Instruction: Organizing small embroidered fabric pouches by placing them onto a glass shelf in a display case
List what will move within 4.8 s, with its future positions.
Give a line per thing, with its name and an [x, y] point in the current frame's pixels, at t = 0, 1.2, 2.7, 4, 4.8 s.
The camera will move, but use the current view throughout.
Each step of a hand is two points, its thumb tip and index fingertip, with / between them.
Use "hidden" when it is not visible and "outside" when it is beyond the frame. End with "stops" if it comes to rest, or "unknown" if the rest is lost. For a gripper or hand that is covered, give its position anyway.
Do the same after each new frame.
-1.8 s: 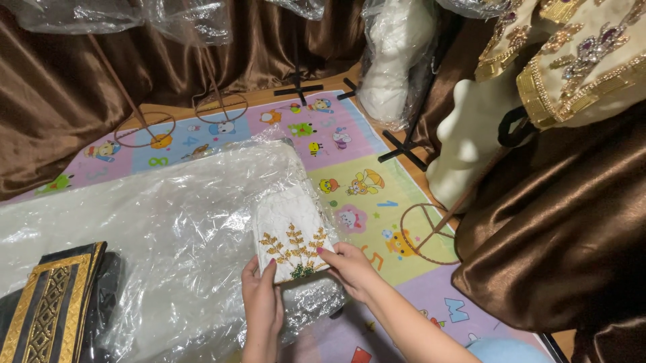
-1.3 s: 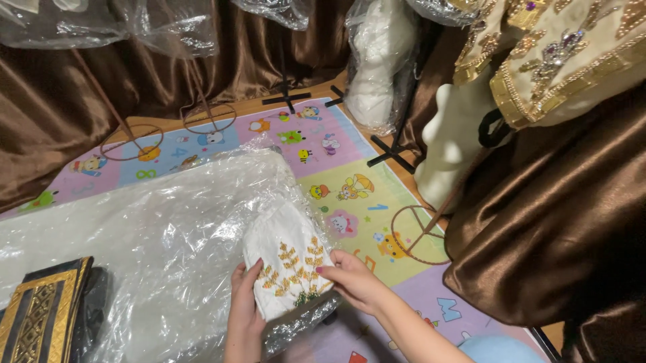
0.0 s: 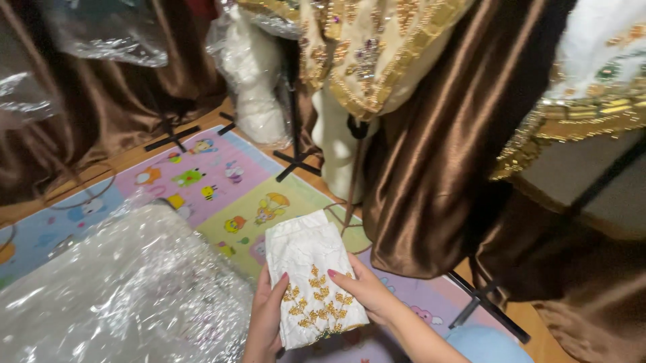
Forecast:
white pouch with gold embroidery: [315, 279] [557, 344] hidden hidden hidden
left hand: [287, 280]/[275, 258] [533, 317]/[528, 285] outside unknown
right hand: [332, 277]/[331, 256] [607, 359]/[593, 330] unknown

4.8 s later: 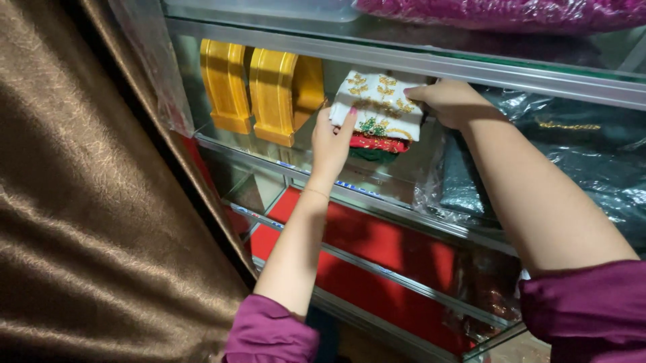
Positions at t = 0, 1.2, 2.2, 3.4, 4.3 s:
white pouch with gold embroidery: [380, 105] [384, 96] [375, 110] [366, 107] [371, 101]
left hand: [359, 111]/[342, 112] [352, 117]/[330, 104] [356, 129]/[337, 112] [338, 131]/[327, 109] [338, 146]/[354, 117]
right hand: [394, 106]/[413, 103] [416, 86]/[430, 102] [394, 137]/[394, 93] [405, 128]/[385, 100] [391, 127]/[371, 106]

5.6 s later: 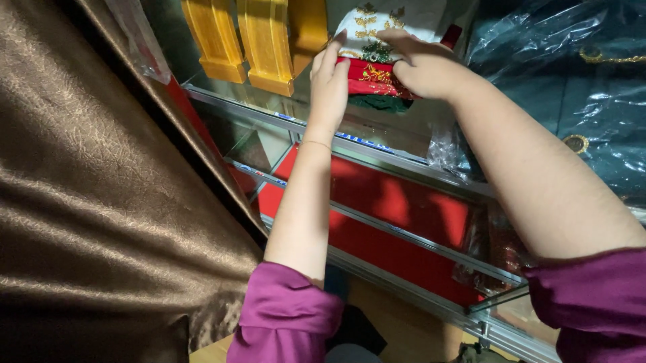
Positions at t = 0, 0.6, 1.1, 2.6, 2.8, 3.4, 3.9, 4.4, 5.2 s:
white pouch with gold embroidery: [382, 28] [367, 27] [374, 24] [367, 37] [364, 39] [354, 56] [353, 56] [371, 36] [359, 40]
left hand: [344, 63]/[344, 34] [359, 84]/[356, 46] [360, 77]/[353, 51] [359, 83]/[348, 44] [351, 65]/[351, 49] [347, 62]/[343, 38] [347, 62]/[346, 43] [350, 60]/[320, 40] [335, 53]/[324, 69]
right hand: [406, 63]/[382, 32] [405, 49]/[385, 24] [395, 69]/[381, 30] [388, 78]/[378, 59] [375, 57]/[380, 65] [375, 67]/[383, 51] [373, 63]/[365, 40] [379, 69]/[377, 27] [371, 60]/[372, 29]

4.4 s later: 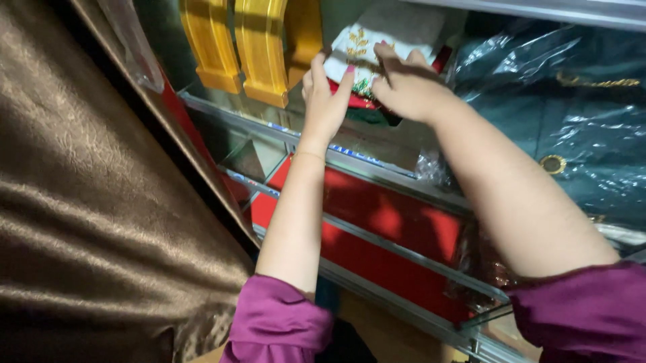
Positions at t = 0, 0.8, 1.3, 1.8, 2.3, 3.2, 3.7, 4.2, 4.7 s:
left hand: [352, 74]/[323, 54] [338, 67]/[327, 81] [329, 69]/[318, 74] [336, 68]/[320, 75] [349, 64]/[329, 26] [360, 69]/[346, 68] [353, 77]/[345, 73] [359, 89]/[346, 71] [342, 141]/[339, 108]
right hand: [381, 84]/[379, 44] [372, 76]/[374, 46] [368, 74]/[361, 50] [359, 92]/[358, 61] [356, 95]/[359, 59] [359, 95]/[359, 66] [363, 101]/[363, 69] [362, 104]/[365, 77] [368, 110]/[369, 63]

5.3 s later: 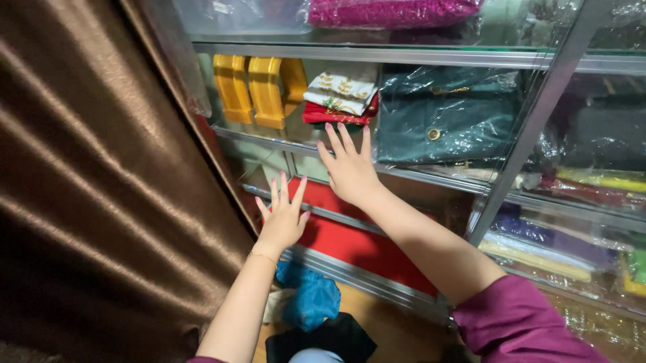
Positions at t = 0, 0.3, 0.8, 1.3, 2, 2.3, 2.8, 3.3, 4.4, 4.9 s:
blue pouch with gold embroidery: [311, 298] [311, 298] [311, 298] [311, 298] [311, 298] [311, 298] [311, 298] [311, 298] [314, 296] [288, 323]
left hand: [308, 213]/[305, 177] [286, 246]/[278, 206] [234, 329]/[210, 282] outside outside outside outside outside/[282, 348] outside/[282, 351] [272, 343]/[267, 336]
right hand: [333, 173]/[321, 144] [317, 201]/[302, 174] [297, 257]/[275, 226] [257, 343]/[230, 317] outside outside [293, 335]/[270, 322] [318, 329]/[307, 323] [299, 328]/[303, 327] [281, 329]/[279, 327]

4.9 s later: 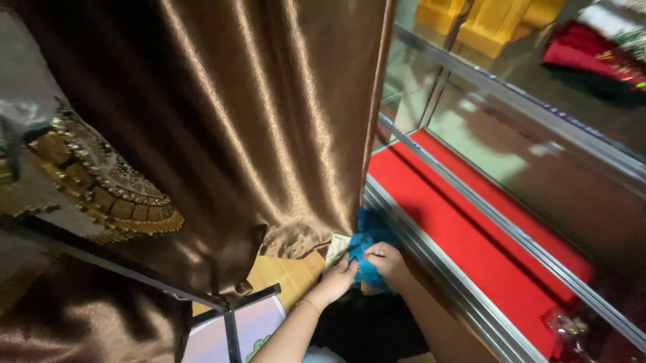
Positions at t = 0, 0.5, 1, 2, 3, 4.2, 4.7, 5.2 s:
blue pouch with gold embroidery: [367, 256] [395, 278] [427, 261] [425, 318] [502, 335] [542, 262] [508, 253] [528, 256]
left hand: [356, 264]/[348, 255] [349, 256]/[379, 267] [380, 278]/[375, 233] outside/[397, 335] outside/[467, 273] [545, 267]/[560, 215] [515, 218]/[455, 175] [534, 285]/[525, 156]
right hand: [368, 257]/[366, 255] [405, 258]/[398, 236] [466, 304]/[466, 239] outside/[490, 336] outside/[625, 354] outside [591, 279]/[575, 247] [603, 304]/[606, 252]

